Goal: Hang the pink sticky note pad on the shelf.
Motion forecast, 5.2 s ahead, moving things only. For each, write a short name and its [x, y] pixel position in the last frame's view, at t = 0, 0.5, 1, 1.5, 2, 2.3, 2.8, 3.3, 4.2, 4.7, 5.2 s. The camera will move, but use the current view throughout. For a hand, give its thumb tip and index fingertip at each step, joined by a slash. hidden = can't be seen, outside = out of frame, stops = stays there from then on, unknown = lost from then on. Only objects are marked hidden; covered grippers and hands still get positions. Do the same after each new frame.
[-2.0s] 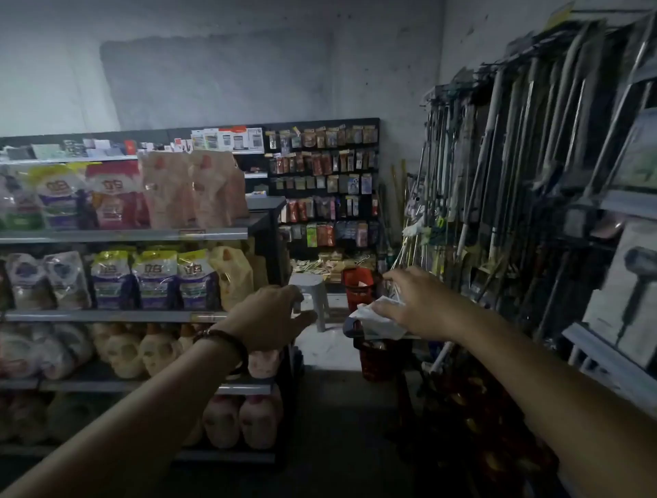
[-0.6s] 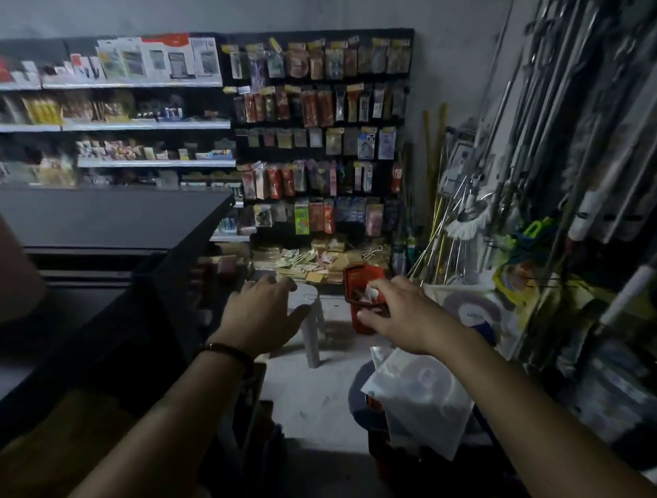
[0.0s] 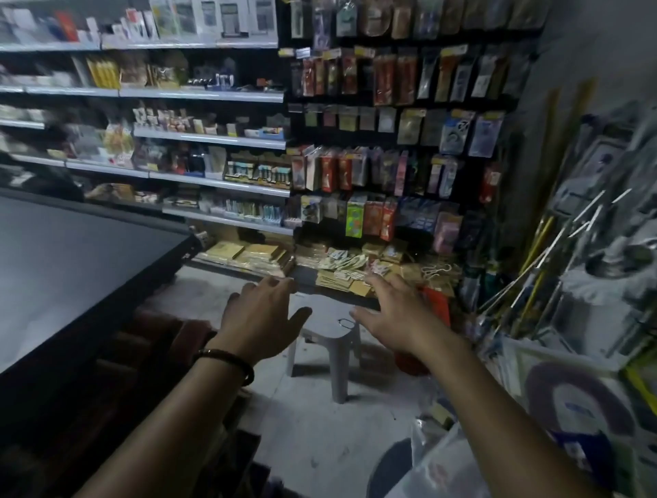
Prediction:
pink sticky note pad: hidden hidden hidden [380, 268] [380, 268] [380, 268] [380, 268] [380, 268] [378, 266] [377, 262] [369, 245]
left hand: [313, 308]/[299, 285] [301, 293]/[287, 284] [314, 268]/[302, 263] [329, 239]/[322, 235] [337, 226]/[332, 224] [357, 217]/[351, 215] [360, 221]/[357, 220] [349, 253]/[349, 255] [358, 260]/[358, 261] [362, 258]/[362, 259] [365, 241]/[367, 245]
right hand: [350, 306]/[366, 271] [324, 298]/[334, 285] [332, 269]/[334, 263] [357, 251]/[359, 248] [367, 234]/[370, 232] [372, 227]/[376, 227] [375, 228]/[379, 227] [368, 254]/[374, 254] [375, 269]/[384, 262] [370, 263]/[383, 263] [365, 246]/[366, 246]

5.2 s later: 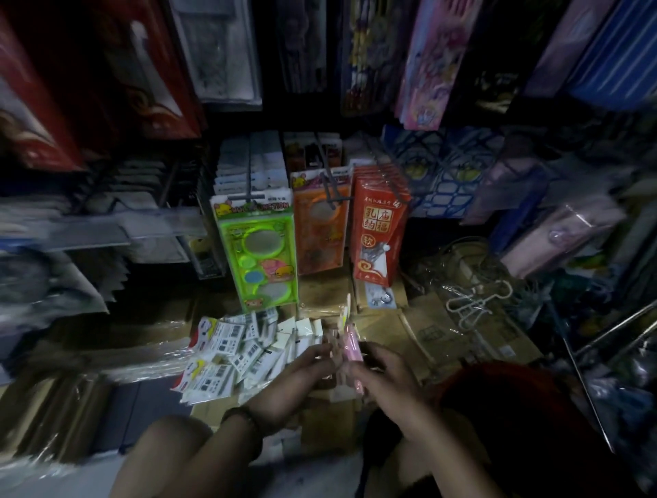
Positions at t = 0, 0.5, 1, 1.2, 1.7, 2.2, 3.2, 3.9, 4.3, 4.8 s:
pink sticky note pad: [353, 349] [344, 289] [108, 21] outside hidden hidden hidden hidden hidden hidden
pink sticky note pad: [344, 354] [284, 301] outside hidden hidden hidden hidden hidden hidden hidden
left hand: [343, 354]/[345, 348] [298, 320]/[298, 302] outside unknown
right hand: [346, 369]/[342, 355] [329, 315]/[319, 296] outside/[143, 3] unknown

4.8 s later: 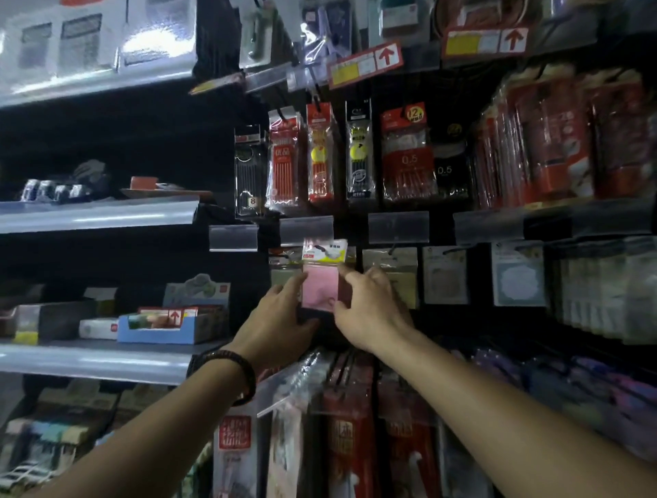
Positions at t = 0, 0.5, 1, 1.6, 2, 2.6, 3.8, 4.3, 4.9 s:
pink sticky note pad: hidden hidden hidden outside outside outside [381, 441] [318, 293] [314, 268]
pink sticky note pad: hidden hidden hidden hidden hidden outside outside [272, 334] [279, 318]
left hand: [318, 318]/[307, 269] outside outside outside outside outside outside/[352, 414] [290, 356]/[307, 257] [298, 327]/[302, 239]
right hand: [335, 298]/[338, 262] outside outside outside outside outside [391, 404]/[385, 383] [334, 279]/[333, 259] [330, 257]/[328, 236]

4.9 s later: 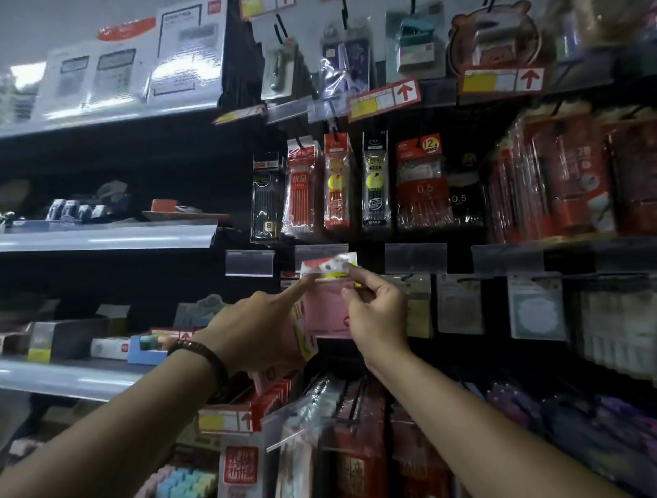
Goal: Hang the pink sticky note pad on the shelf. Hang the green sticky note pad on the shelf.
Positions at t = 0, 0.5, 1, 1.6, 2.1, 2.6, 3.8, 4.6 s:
pink sticky note pad: [330, 298] [331, 304] [343, 277] [343, 277] hidden hidden hidden hidden
pink sticky note pad: [293, 347] [292, 355] [304, 332] [328, 320] [329, 299] [335, 304] hidden hidden
left hand: [311, 357]/[318, 267] [306, 344]/[328, 282] [291, 329]/[304, 303] [308, 331]/[314, 292] [305, 307]/[316, 270] [322, 322]/[322, 274] outside outside
right hand: [345, 286]/[344, 264] [341, 314]/[344, 270] [337, 327]/[340, 302] [341, 304]/[342, 294] [344, 283]/[343, 269] [342, 311]/[343, 269] outside outside

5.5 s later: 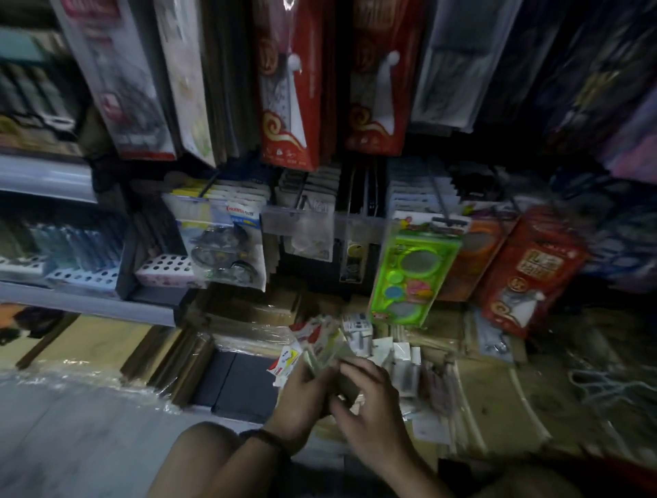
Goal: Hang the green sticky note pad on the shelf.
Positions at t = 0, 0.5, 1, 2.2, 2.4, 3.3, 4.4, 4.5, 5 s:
green sticky note pad: [331, 349] [322, 305] outside hidden hidden outside outside hidden hidden
green sticky note pad: [311, 344] [248, 290] hidden hidden hidden hidden hidden hidden hidden
left hand: [340, 366]/[343, 367] [293, 300]/[299, 279] unknown
right hand: [331, 393]/[331, 362] [337, 318]/[327, 274] outside unknown

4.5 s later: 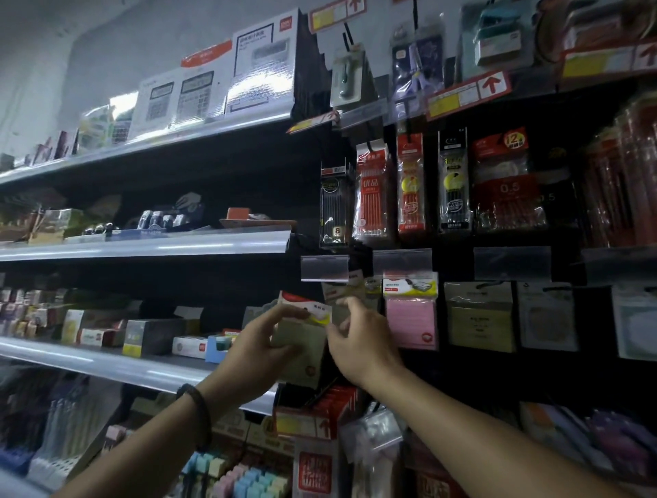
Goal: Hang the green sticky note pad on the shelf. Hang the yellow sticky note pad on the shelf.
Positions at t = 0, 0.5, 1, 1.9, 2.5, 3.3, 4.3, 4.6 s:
green sticky note pad: [301, 341] [325, 321] [330, 311] [350, 315] stops
left hand: [298, 344]/[309, 318] [310, 327]/[311, 303] [318, 322]/[318, 284] [348, 413]/[358, 394] outside outside outside outside
right hand: [330, 319]/[336, 303] [341, 315]/[339, 294] [352, 303]/[349, 282] [380, 376]/[368, 362] outside outside outside outside

